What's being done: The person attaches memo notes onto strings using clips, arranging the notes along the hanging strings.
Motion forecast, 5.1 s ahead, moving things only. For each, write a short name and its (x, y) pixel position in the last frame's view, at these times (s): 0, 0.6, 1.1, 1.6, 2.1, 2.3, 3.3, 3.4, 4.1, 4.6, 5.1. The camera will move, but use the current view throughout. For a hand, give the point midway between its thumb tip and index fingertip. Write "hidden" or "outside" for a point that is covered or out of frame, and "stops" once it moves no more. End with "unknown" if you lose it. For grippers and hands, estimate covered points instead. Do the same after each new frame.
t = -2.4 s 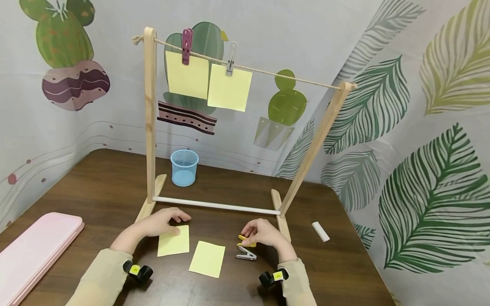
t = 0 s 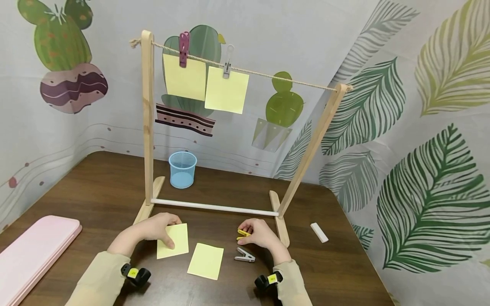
yellow memo note: (174, 241) (173, 240) (172, 241) (174, 239) (187, 229) (195, 222) (233, 178) (238, 174) (268, 138) (276, 110) (267, 103)
yellow clothespin: (244, 235) (244, 234) (243, 232) (243, 229) (246, 223) (248, 219) (265, 165) (268, 157) (283, 100) (286, 64) (284, 60)
left hand: (177, 241) (178, 234) (177, 235) (179, 234) (191, 223) (198, 216) (233, 174) (238, 171) (264, 133) (272, 105) (263, 96)
right hand: (239, 238) (239, 238) (239, 236) (239, 232) (242, 225) (244, 220) (264, 165) (267, 158) (285, 91) (288, 54) (287, 50)

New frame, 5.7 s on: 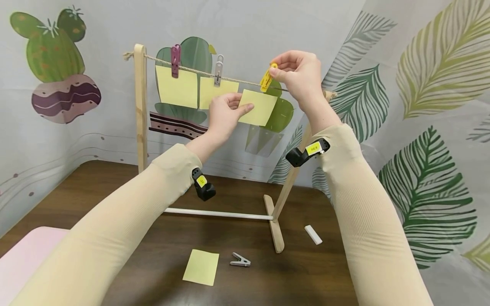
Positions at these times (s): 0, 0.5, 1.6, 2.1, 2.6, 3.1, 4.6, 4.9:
left hand: (251, 100) (251, 98) (247, 103) (242, 110) (236, 120) (220, 143) (204, 196) (202, 200)
right hand: (270, 66) (267, 71) (263, 70) (264, 65) (279, 67) (276, 116) (255, 204) (250, 213)

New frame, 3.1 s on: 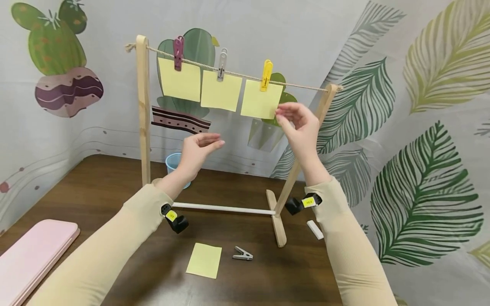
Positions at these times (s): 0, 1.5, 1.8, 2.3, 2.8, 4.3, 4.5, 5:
grey clothespin: (243, 254) (243, 254) (243, 254) (243, 254) (243, 254) (241, 252) (241, 251) (241, 242)
left hand: (223, 138) (207, 191) (205, 195) (204, 199) (207, 205) (211, 253) (211, 253) (210, 247)
right hand: (281, 110) (257, 200) (252, 208) (249, 212) (246, 219) (238, 254) (238, 254) (238, 243)

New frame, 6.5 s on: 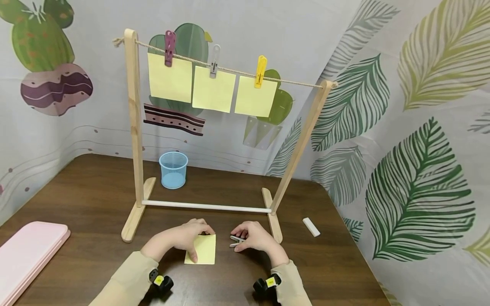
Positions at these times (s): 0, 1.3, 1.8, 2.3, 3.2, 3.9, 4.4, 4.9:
yellow memo note: (201, 249) (200, 250) (197, 252) (197, 254) (202, 247) (221, 224) (237, 201) (259, 176)
grey clothespin: (237, 241) (236, 241) (236, 241) (236, 241) (242, 230) (255, 206) (267, 181) (283, 144)
left hand: (206, 250) (207, 243) (204, 244) (205, 248) (210, 241) (225, 216) (239, 195) (260, 170)
right hand: (234, 244) (232, 245) (231, 245) (231, 245) (238, 234) (252, 209) (264, 182) (281, 143)

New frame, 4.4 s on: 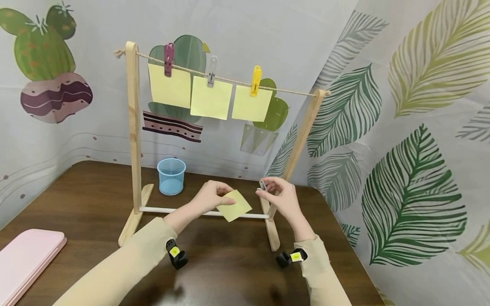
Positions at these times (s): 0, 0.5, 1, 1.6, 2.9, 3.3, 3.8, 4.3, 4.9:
yellow memo note: (234, 206) (255, 181) (275, 152) (283, 135) (285, 116) (285, 113) stops
grey clothespin: (263, 185) (279, 150) (293, 114) (301, 78) (299, 82) (294, 84) (292, 88) stops
left hand: (236, 200) (257, 175) (275, 145) (279, 125) (282, 107) (280, 104) stops
right hand: (260, 187) (277, 149) (293, 104) (306, 67) (302, 69) (297, 71) (294, 77) stops

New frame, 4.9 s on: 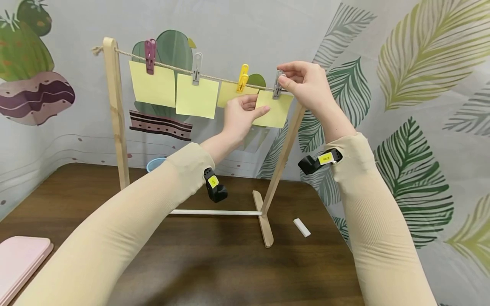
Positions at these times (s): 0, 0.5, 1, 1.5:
left hand: (267, 101) (258, 105) (252, 114) (244, 130)
right hand: (279, 72) (281, 71) (286, 66) (289, 80)

